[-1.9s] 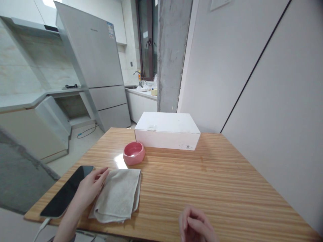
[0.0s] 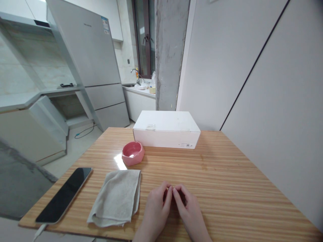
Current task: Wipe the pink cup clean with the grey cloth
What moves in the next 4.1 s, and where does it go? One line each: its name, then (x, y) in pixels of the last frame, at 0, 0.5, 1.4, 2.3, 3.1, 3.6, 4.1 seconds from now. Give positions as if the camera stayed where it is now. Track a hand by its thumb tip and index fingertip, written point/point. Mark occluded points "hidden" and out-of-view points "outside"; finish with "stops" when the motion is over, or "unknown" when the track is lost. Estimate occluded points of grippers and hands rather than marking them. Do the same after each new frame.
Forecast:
pink cup: (133, 153) (133, 153) (133, 153) (133, 153) (137, 152) (168, 155) hidden
left hand: (172, 188)/(176, 195) (172, 188)/(176, 195) (172, 188)/(176, 194) (170, 190)/(175, 196) (143, 156)/(137, 146) (172, 161)/(168, 145) unknown

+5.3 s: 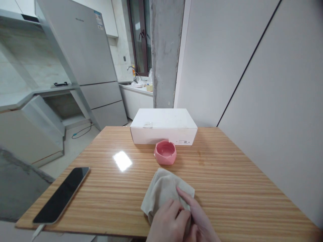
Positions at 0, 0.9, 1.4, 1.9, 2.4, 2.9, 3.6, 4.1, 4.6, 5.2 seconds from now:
grey cloth: (166, 192) (172, 145) (172, 160) (171, 159) (171, 163) (176, 158) (175, 155) (170, 159) (170, 161) (173, 156)
pink cup: (166, 153) (165, 153) (164, 168) (166, 168) (163, 171) (167, 165) (167, 160) (163, 165) (162, 167) (164, 160)
left hand: (184, 217)/(188, 215) (173, 163)/(163, 142) (162, 146)/(172, 152) (164, 150)/(167, 151) (166, 150)/(170, 156) (167, 151)/(174, 153) (166, 150)/(173, 147) (163, 152)/(170, 155) (163, 150)/(168, 156) (166, 151)/(171, 145)
right hand: (176, 188)/(174, 196) (174, 151)/(172, 141) (175, 174)/(165, 159) (169, 173)/(162, 165) (168, 177)/(162, 172) (172, 170)/(167, 167) (171, 166)/(167, 162) (167, 171)/(163, 167) (166, 173)/(162, 170) (169, 167)/(165, 164)

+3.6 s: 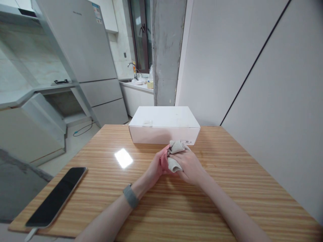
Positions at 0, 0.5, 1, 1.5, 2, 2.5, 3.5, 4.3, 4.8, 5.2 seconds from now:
grey cloth: (176, 157) (170, 161) (170, 163) (173, 158) (172, 160) (172, 160) (172, 159) (173, 156) (169, 165) (175, 157)
pink cup: (167, 161) (163, 166) (161, 168) (164, 161) (163, 165) (163, 162) (162, 163) (162, 157) (159, 168) (161, 167)
left hand: (167, 150)/(174, 147) (164, 152)/(171, 155) (163, 150)/(169, 156) (166, 151)/(172, 145) (167, 153)/(172, 158) (164, 150)/(170, 148) (162, 152)/(168, 147) (166, 157)/(168, 148) (162, 152)/(161, 161) unknown
right hand: (171, 168)/(167, 163) (166, 173)/(162, 169) (166, 175)/(162, 172) (169, 169)/(165, 165) (167, 173)/(164, 170) (166, 173)/(162, 166) (169, 171)/(161, 163) (169, 168)/(164, 164) (166, 180)/(159, 171) (171, 170)/(165, 160)

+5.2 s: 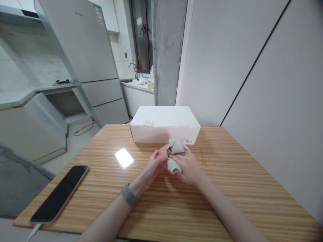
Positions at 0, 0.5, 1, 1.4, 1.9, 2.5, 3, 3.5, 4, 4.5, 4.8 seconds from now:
grey cloth: (176, 156) (174, 160) (172, 163) (172, 161) (171, 165) (173, 163) (174, 159) (172, 161) (174, 160) (174, 157) (174, 161)
right hand: (172, 168)/(165, 159) (170, 173)/(164, 166) (170, 178)/(163, 169) (169, 175)/(163, 167) (169, 178)/(163, 171) (169, 174)/(164, 169) (171, 172)/(167, 166) (170, 175)/(165, 169) (170, 174)/(163, 165) (170, 169)/(164, 161) (171, 173)/(164, 166)

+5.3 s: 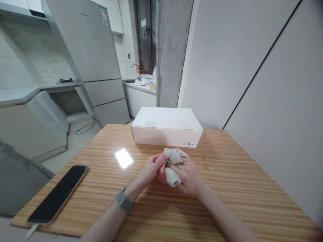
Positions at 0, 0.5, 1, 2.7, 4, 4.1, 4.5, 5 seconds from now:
grey cloth: (174, 166) (174, 166) (179, 159) (179, 164) (178, 164) (176, 169) (178, 160) (176, 165)
pink cup: (163, 169) (164, 170) (168, 161) (167, 162) (166, 162) (164, 168) (166, 161) (167, 160)
left hand: (168, 154)/(171, 162) (168, 153)/(175, 157) (172, 161)/(173, 156) (171, 160)/(173, 156) (172, 162)/(170, 158) (171, 157)/(173, 160) (171, 160)/(171, 155) unknown
right hand: (170, 179)/(163, 171) (172, 179)/(165, 170) (176, 172)/(168, 162) (177, 177)/(167, 162) (173, 178)/(166, 164) (172, 182)/(163, 167) (173, 174)/(165, 160) (172, 177)/(163, 162)

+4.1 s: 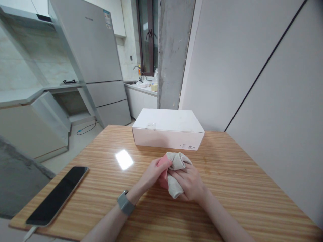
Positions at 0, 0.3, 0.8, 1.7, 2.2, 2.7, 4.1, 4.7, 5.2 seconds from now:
grey cloth: (177, 172) (179, 163) (177, 168) (182, 164) (176, 170) (178, 172) (181, 173) (181, 169) (175, 170)
pink cup: (165, 171) (167, 163) (167, 162) (169, 161) (165, 168) (165, 169) (167, 168) (169, 164) (165, 168)
right hand: (173, 186)/(163, 169) (174, 177)/(166, 163) (172, 181)/(164, 164) (178, 178)/(169, 162) (172, 183)/(165, 167) (173, 185)/(166, 169) (176, 186)/(168, 169) (176, 182)/(170, 166) (171, 183)/(163, 168)

